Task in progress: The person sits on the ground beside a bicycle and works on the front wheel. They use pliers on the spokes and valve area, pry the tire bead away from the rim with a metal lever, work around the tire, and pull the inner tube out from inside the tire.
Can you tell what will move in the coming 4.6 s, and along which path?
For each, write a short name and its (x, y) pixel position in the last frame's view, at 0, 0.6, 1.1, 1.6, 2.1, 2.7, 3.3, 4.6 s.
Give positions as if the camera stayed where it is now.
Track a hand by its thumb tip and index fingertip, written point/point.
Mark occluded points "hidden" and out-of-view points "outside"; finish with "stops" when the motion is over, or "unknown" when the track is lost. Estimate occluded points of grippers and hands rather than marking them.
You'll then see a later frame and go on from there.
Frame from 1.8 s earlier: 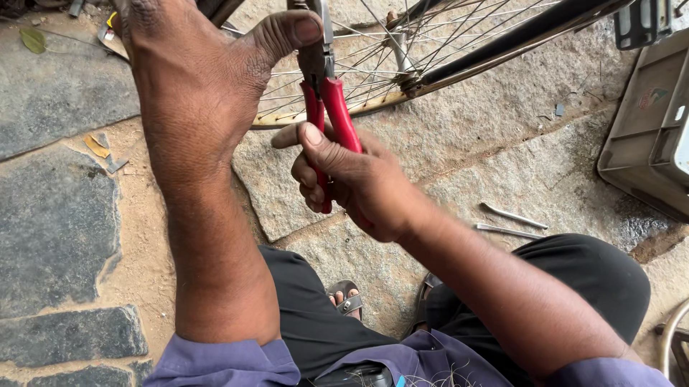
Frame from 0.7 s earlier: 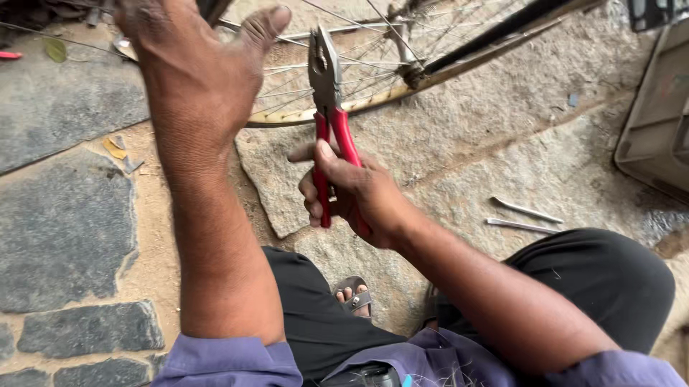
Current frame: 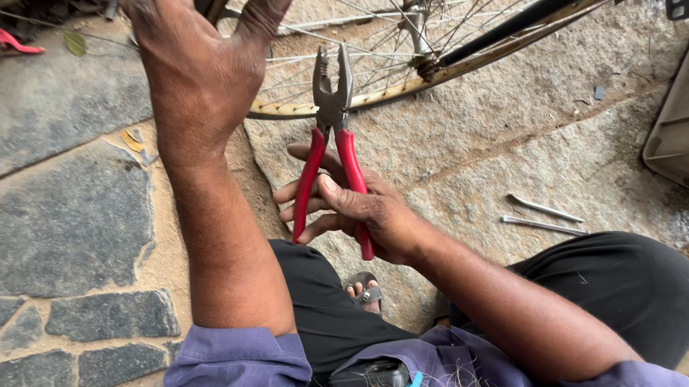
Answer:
red-handled pliers: (332, 140) (382, 126) (304, 65) (318, 78) (315, 90) (330, 88) (332, 99) (344, 112)
bicycle front wheel with tire: (404, 38) (412, 36) (410, 45) (410, 60) (407, 77) (403, 64) (412, 78) (433, 90)
left hand: (272, 23)/outside outside (282, 39)/outside (305, 85)/outside (300, 94)/(234, 21) (302, 95)/(222, 28) (292, 102)/(221, 29) (333, 103)/(250, 47)
right hand: (323, 175)/(294, 146) (366, 143)/(329, 111) (293, 97)/(277, 67) (312, 104)/(285, 70) (314, 113)/(281, 89) (293, 108)/(297, 81) (296, 112)/(298, 104) (309, 123)/(331, 78)

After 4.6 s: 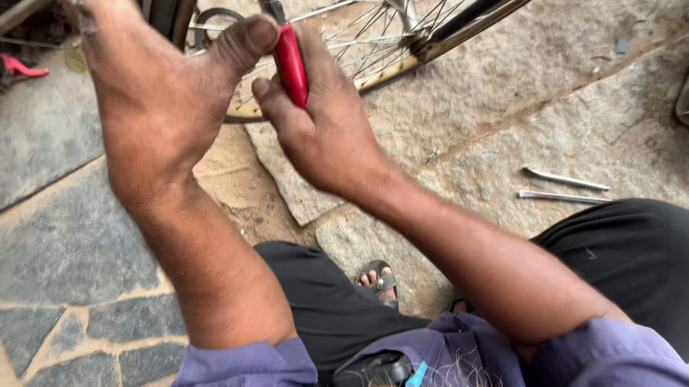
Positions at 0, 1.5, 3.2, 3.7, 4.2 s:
red-handled pliers: (290, 62) (296, 58) (368, 206) (355, 251) (337, 199)
bicycle front wheel with tire: (396, 24) (408, 15) hidden hidden hidden
left hand: (267, 47)/outside (258, 70)/outside unknown
right hand: (248, 80)/(266, 20) (250, 90)/(258, 28) (359, 214)/(357, 210) (346, 264)/(360, 256) (314, 219)/(331, 210)

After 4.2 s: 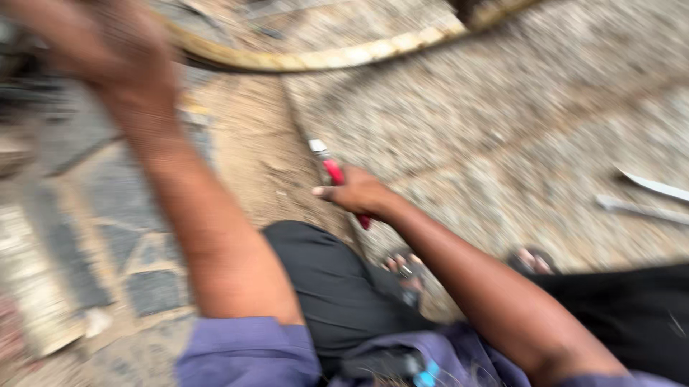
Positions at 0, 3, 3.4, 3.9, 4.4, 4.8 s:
red-handled pliers: (336, 177) (379, 215) stops
metal tire lever with flared tip: (655, 186) (551, 179) (347, 126) outside outside outside
right hand: (314, 193)/(339, 184) (509, 107)/(511, 104) (338, 130)/(342, 120) outside outside outside

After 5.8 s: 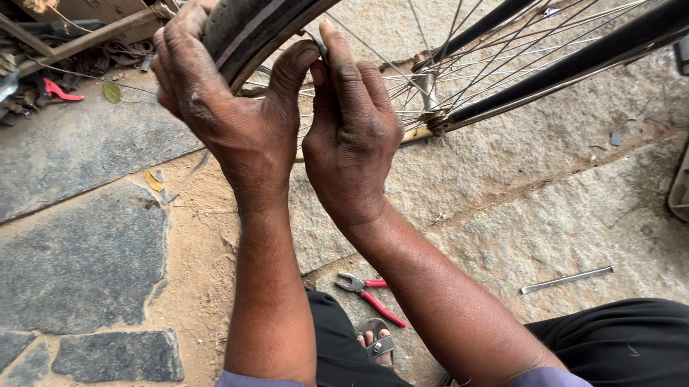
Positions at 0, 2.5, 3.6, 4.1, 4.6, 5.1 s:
metal tire lever with flared tip: (322, 52) (513, 212) stops
bicycle front wheel with tire: (422, 88) (393, 113) (393, 113) (393, 113) (410, 112) (457, 108)
right hand: (320, 72)/(327, 31) outside outside outside (660, 228)/(650, 205) (338, 88)/(324, 83)

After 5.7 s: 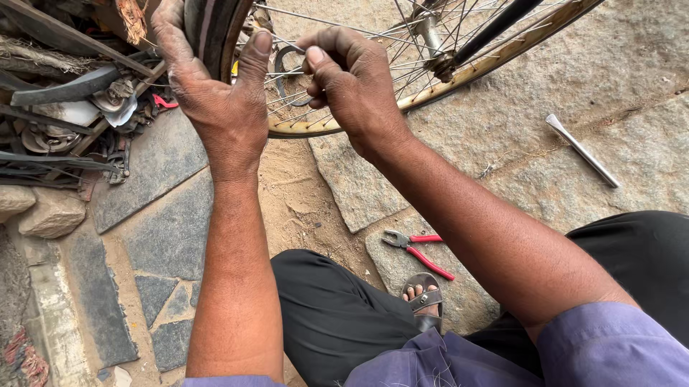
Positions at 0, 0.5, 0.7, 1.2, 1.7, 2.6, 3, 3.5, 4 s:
short spoke piece: (293, 45) (276, 39) (267, 45) (282, 39) (279, 46) (277, 47) (278, 44) (273, 46) hidden
left hand: (274, 44)/(199, 7) (282, 61)/(191, 14) (277, 69)/(184, 23) (268, 61)/(185, 21) (275, 75)/(183, 26) (276, 84)/(178, 37) (264, 69)/(189, 34) (260, 73)/(185, 35) (214, 77)/(171, 35)
right hand: (312, 51)/(301, 51) (292, 41)/(285, 35) (286, 51)/(280, 42) (303, 37)/(294, 30) (292, 41)/(275, 37) (291, 39)/(271, 39) (313, 35)/(282, 32) (308, 35)/(278, 39) (309, 33)/(279, 31)

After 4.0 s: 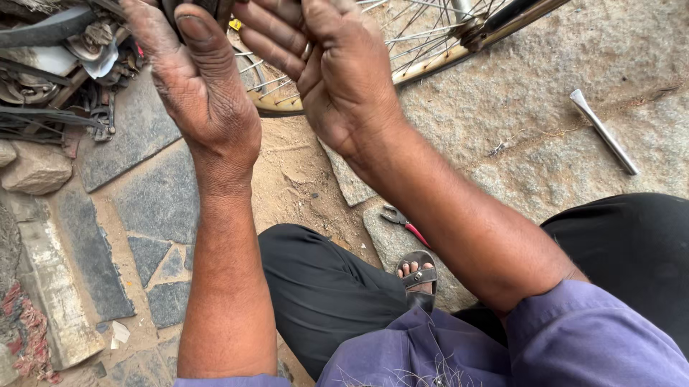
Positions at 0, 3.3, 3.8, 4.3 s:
metal tire lever with flared tip: (604, 131) (488, 144) outside outside
bicycle front wheel with tire: (447, 19) outside outside outside
left hand: (197, 43)/outside (192, 21)/(217, 33) outside outside
right hand: outside (458, 163)/(474, 154) unknown

